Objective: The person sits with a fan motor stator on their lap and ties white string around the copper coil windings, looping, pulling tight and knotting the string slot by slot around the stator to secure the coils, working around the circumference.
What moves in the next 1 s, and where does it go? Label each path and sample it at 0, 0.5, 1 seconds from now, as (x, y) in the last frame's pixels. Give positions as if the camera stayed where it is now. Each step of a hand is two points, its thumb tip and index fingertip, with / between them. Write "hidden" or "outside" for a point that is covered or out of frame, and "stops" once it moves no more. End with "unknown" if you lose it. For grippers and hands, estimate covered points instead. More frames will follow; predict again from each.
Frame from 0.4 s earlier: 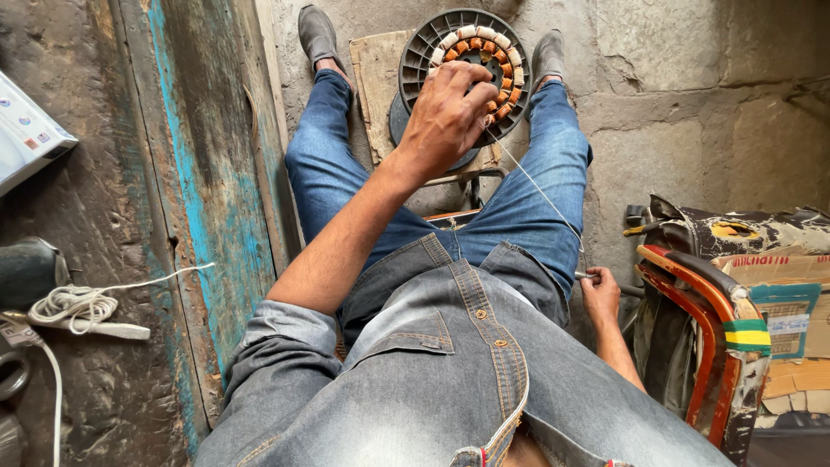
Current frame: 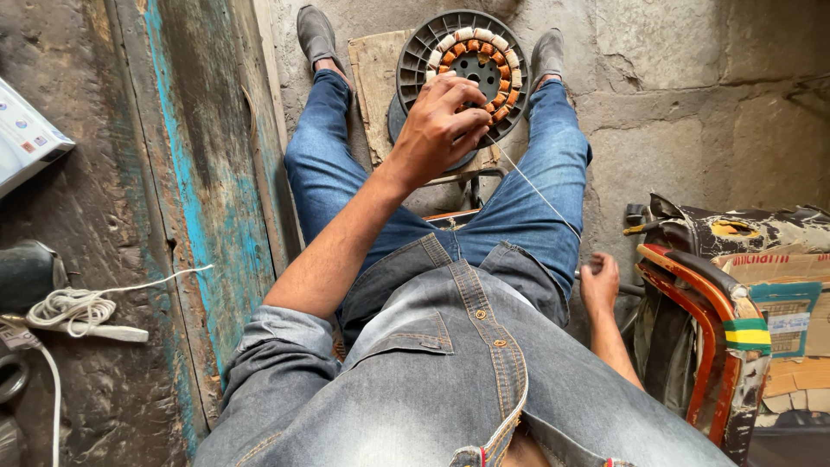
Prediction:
white tying string: (537, 191) (496, 145) (516, 166)
right hand: (584, 256)/(594, 242) (491, 166)/(496, 150) (525, 185)/(508, 189)

